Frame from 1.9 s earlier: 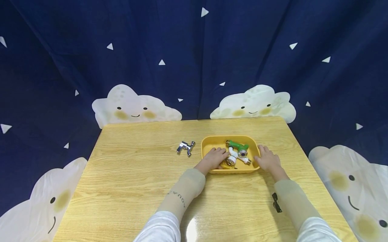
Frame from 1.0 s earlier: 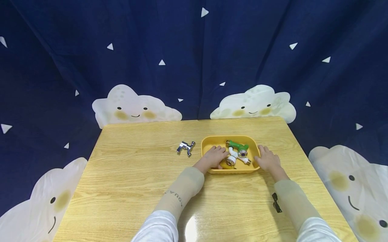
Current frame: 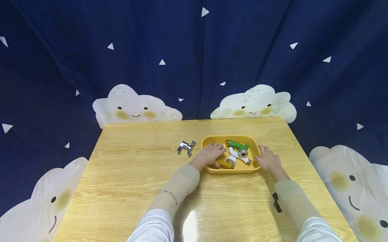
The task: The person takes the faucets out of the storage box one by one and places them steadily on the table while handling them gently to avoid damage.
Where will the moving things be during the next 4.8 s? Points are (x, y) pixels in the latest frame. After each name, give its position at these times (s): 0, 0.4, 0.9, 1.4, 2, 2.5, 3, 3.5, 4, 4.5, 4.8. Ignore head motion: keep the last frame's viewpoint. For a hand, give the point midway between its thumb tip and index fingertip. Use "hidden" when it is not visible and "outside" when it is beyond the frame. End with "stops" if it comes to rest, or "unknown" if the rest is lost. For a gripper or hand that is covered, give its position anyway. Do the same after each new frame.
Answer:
yellow faucet: (221, 161) (220, 160) (218, 157) (216, 151) (207, 145) (199, 142) (190, 140) (181, 140) (173, 141) (166, 143) (164, 145)
left hand: (224, 159) (224, 158) (224, 154) (222, 148) (213, 141) (204, 138) (193, 137) (184, 136) (177, 137) (170, 139) (167, 141)

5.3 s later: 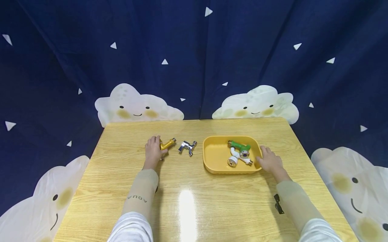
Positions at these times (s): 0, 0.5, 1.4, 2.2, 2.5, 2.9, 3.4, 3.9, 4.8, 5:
left hand: (166, 143) (164, 145) (164, 146) (164, 146) (164, 143) (169, 138) (187, 133) (205, 135) (230, 148) (232, 151)

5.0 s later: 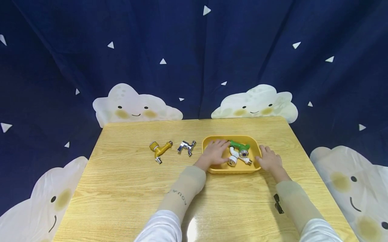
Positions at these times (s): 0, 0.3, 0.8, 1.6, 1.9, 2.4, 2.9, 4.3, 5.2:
white faucet: (236, 155) (236, 155) (236, 155) (237, 156) (236, 157) (234, 159) (232, 160) (227, 161) (225, 157)
left hand: (231, 150) (235, 154) (238, 157) (239, 160) (237, 160) (235, 162) (233, 163) (228, 164) (226, 161)

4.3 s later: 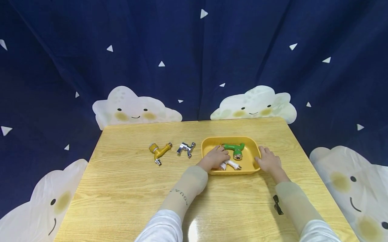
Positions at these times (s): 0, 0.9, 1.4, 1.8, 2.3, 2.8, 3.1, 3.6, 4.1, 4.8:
white faucet: (227, 162) (225, 158) (225, 156) (223, 153) (219, 148) (212, 145) (207, 145) (199, 144) (194, 146) (188, 152)
left hand: (227, 165) (225, 162) (226, 161) (225, 158) (221, 153) (214, 150) (209, 150) (202, 149) (196, 151) (191, 155)

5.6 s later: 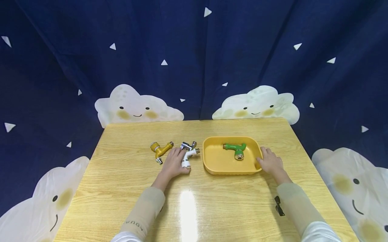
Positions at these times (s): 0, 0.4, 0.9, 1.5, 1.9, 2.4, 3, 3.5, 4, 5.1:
white faucet: (186, 156) (186, 157) (187, 159) (187, 162) stops
left hand: (189, 160) (189, 162) (189, 165) (190, 167) (190, 168) (191, 168) (191, 169) (198, 155) (213, 149) (236, 152)

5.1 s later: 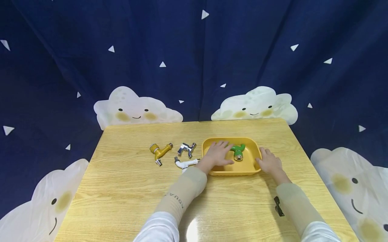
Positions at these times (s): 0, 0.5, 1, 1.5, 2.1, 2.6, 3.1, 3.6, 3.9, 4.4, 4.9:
green faucet: (237, 149) (237, 149) (237, 149) (239, 150) (238, 151) (238, 156) (237, 157) (236, 158) (235, 160) stops

